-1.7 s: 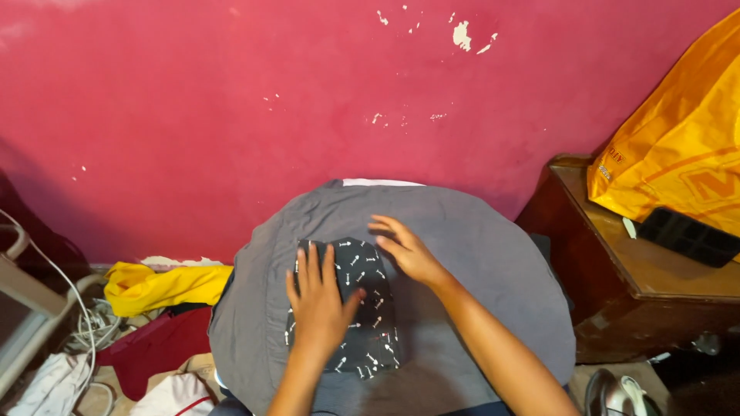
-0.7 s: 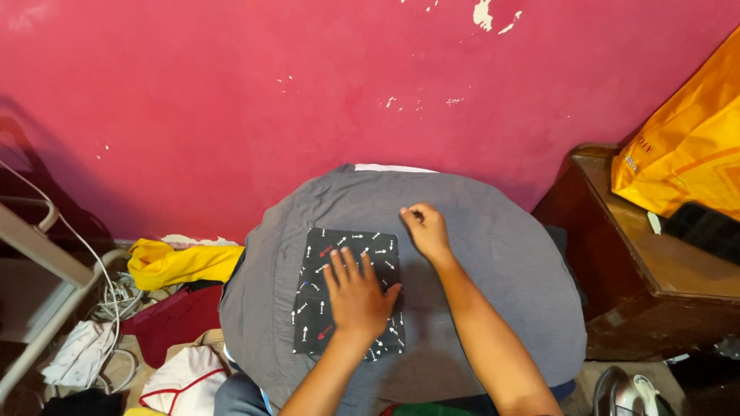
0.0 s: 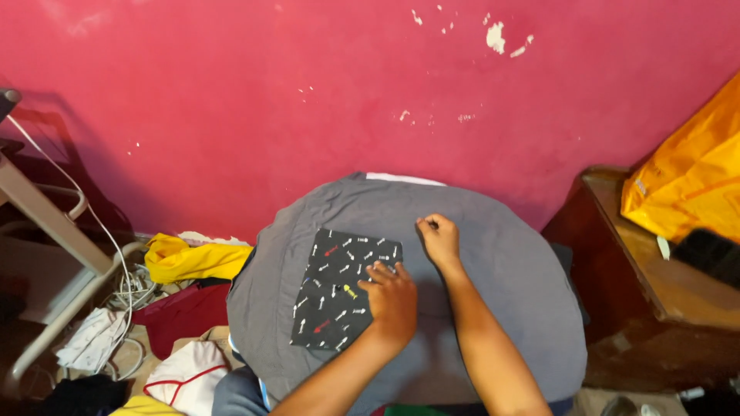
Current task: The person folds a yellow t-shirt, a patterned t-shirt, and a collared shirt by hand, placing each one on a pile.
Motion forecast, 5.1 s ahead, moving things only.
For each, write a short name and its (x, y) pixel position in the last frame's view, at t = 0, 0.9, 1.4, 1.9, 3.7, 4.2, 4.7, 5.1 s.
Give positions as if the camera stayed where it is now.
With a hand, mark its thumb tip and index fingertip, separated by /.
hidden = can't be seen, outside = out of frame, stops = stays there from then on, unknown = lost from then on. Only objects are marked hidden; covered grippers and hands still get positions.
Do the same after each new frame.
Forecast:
folded black patterned t-shirt: (345, 291) (152, 264) hidden hidden (201, 365) stops
left hand: (395, 281)/(397, 268) (156, 304)/(127, 289) unknown
right hand: (420, 220)/(421, 224) (418, 228)/(422, 239) (424, 232)/(427, 241) (433, 259)/(437, 241) (633, 388)/(642, 389) (638, 397)/(662, 390) (613, 409)/(630, 376) (627, 344)/(631, 345)

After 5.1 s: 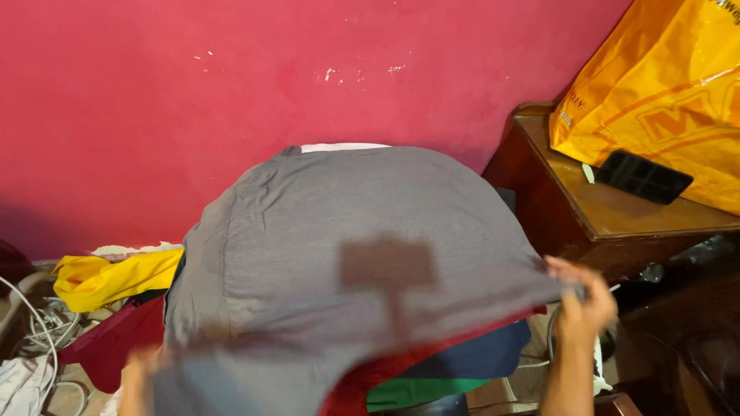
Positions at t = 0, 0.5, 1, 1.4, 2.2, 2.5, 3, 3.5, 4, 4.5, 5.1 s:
grey collared shirt: (353, 260) (348, 224) (347, 219) (342, 221) (346, 242) (340, 254) (340, 254) (340, 254) (350, 257) (355, 267) (345, 293)
left hand: (198, 376)/(219, 367) (222, 269)/(200, 259) (226, 219)/(211, 226) (223, 292)/(198, 262) (180, 363)/(230, 322) (239, 298)/(238, 265) (265, 251)/(255, 233) (309, 287)/(295, 255) (317, 195)/(324, 176) (227, 171)/(220, 157) (232, 333)/(238, 296)
right hand: (555, 273)/(559, 272) (489, 214)/(501, 196) (479, 191)/(487, 186) (489, 223)/(498, 205) (536, 278)/(525, 288) (522, 265)/(516, 248) (488, 239)/(490, 235) (468, 235)/(475, 217) (444, 191)/(439, 175) (448, 190)/(449, 187) (512, 251)/(506, 239)

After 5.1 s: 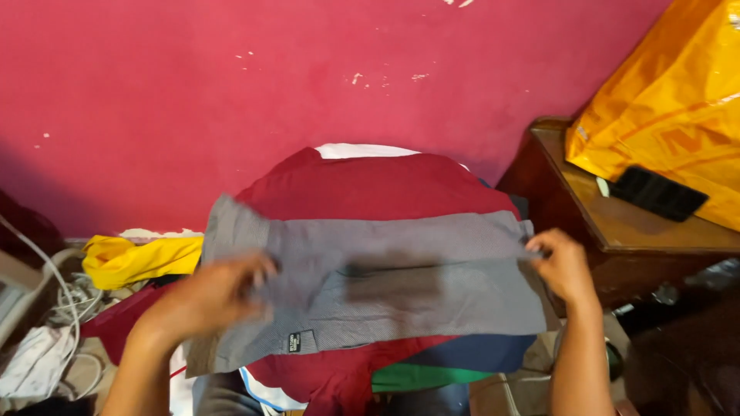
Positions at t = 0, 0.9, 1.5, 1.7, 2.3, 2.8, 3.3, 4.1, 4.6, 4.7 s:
grey collared shirt: (370, 283) (359, 294) (344, 297) (344, 297) (335, 301) (356, 298) (347, 303) (335, 307) (354, 314) (337, 320)
left hand: (265, 311)/(270, 278) (308, 272)/(276, 241) (468, 369)/(480, 291) (514, 379)/(521, 306) (532, 297)/(527, 281) (487, 262)/(463, 225) (519, 362)/(516, 294) (514, 270)/(527, 239) (459, 257)/(448, 240) (423, 232)/(419, 238)
right hand: (530, 260)/(525, 248) (533, 230)/(533, 231) (561, 347)/(566, 340) (566, 357)/(568, 349) (569, 358)/(578, 347) (563, 241)/(539, 238) (564, 330)/(580, 318) (536, 282)/(517, 269) (592, 250)/(543, 217) (518, 257)/(486, 222)

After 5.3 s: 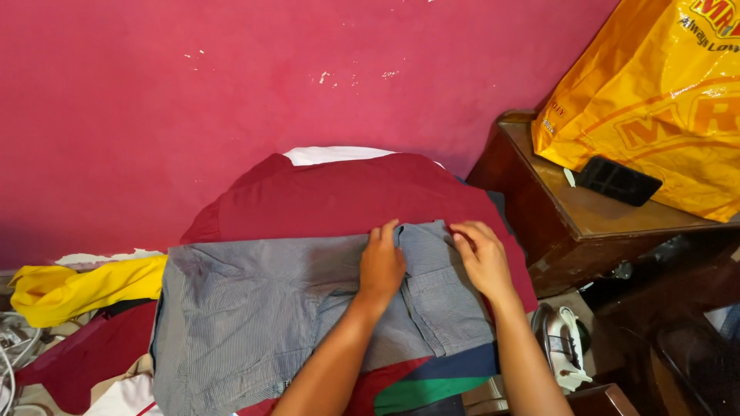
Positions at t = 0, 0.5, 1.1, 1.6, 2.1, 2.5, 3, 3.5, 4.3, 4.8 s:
grey collared shirt: (324, 312) (326, 306) (295, 296) (288, 307) (282, 305) (369, 277) (340, 284) (324, 298) (322, 273) (319, 288)
left hand: (398, 249)/(397, 219) (410, 257)/(410, 230) (353, 260)/(339, 230) (334, 281)/(309, 237) (344, 297)/(322, 260) (325, 299)/(311, 262) (337, 267)/(307, 232) (321, 297)/(293, 258) (235, 251)/(261, 254) (268, 271)/(255, 262)
right hand: (455, 235)/(449, 224) (447, 244)/(459, 243) (396, 228)/(382, 207) (375, 240)/(374, 234) (349, 257)/(371, 259) (435, 244)/(439, 218) (393, 209)/(387, 189) (346, 256)/(359, 261) (347, 317)/(322, 289) (359, 248)/(360, 240)

